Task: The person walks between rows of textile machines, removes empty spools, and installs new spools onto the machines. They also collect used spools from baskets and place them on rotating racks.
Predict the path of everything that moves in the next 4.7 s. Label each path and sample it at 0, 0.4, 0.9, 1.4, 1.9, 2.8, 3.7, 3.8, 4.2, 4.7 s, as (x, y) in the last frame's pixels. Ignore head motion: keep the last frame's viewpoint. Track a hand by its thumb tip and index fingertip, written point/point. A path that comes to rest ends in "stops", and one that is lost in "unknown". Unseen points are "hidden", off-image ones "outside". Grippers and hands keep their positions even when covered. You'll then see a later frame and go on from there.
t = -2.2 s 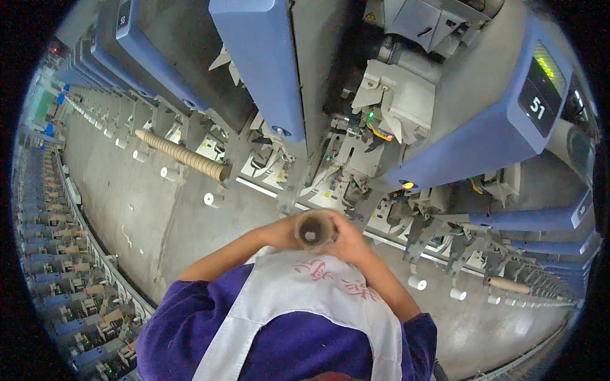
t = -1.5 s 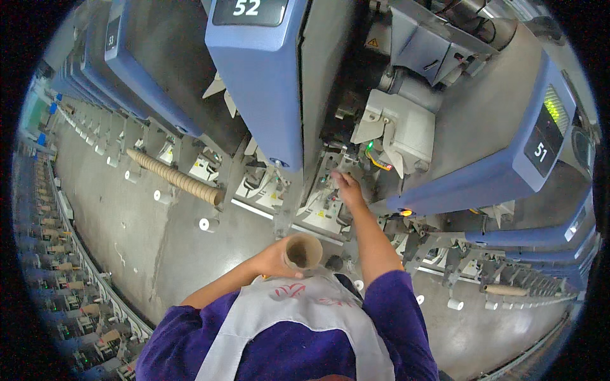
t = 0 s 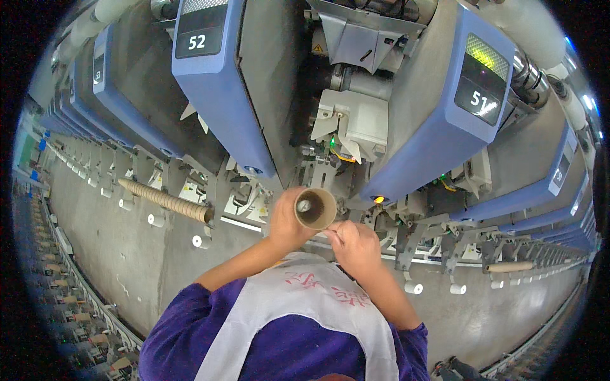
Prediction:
brown cardboard cone: (314, 209) (347, 221) outside outside outside outside outside outside stops
orange stick tool: hidden hidden hidden hidden hidden hidden hidden (300, 133) (361, 95) hidden
left hand: (321, 223)/(307, 191) (344, 228)/(343, 187) outside outside outside outside outside outside outside (301, 248)/(309, 224)
right hand: (332, 235)/(338, 229) (354, 219)/(365, 185) unknown

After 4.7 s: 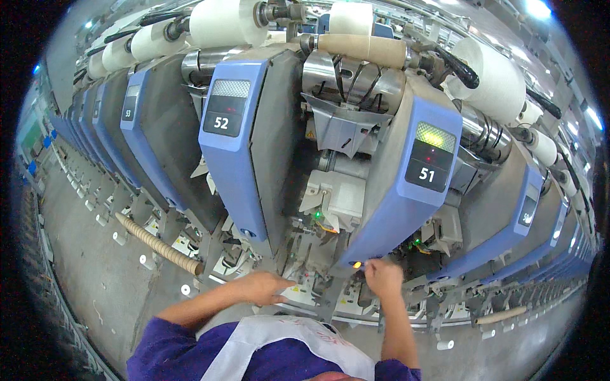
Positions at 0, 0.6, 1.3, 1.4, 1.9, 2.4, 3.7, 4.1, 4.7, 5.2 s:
left hand: (285, 302)/(294, 283) (288, 318)/(294, 302) (284, 334)/(291, 317) (288, 342)/(293, 325) (259, 370)/(255, 359) (218, 365)/(218, 353) (236, 303)/(238, 299) (304, 284)/(301, 282) (278, 303)/(274, 304) (198, 322)/(201, 322)
right hand: (368, 264)/(373, 266) (358, 265)/(355, 271) outside outside (312, 359)/(305, 357) (364, 274)/(369, 273) (339, 322)/(341, 320) (337, 338)/(337, 336) (336, 335)/(336, 332) (317, 326)/(316, 322)

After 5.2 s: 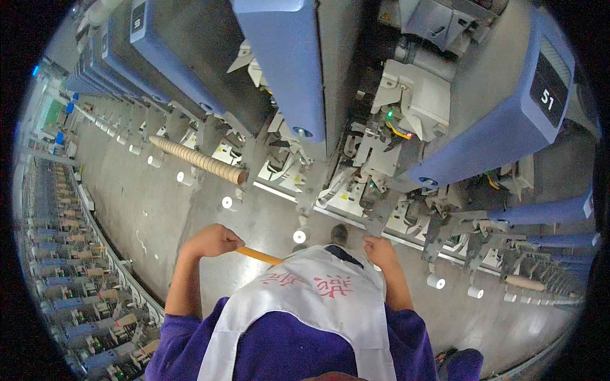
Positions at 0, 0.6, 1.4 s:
left hand: (239, 244)/(242, 243) (269, 275)/(274, 267) (267, 277)/(271, 269)
right hand: (367, 246)/(366, 241) (350, 252)/(350, 248) (355, 248)/(357, 243)

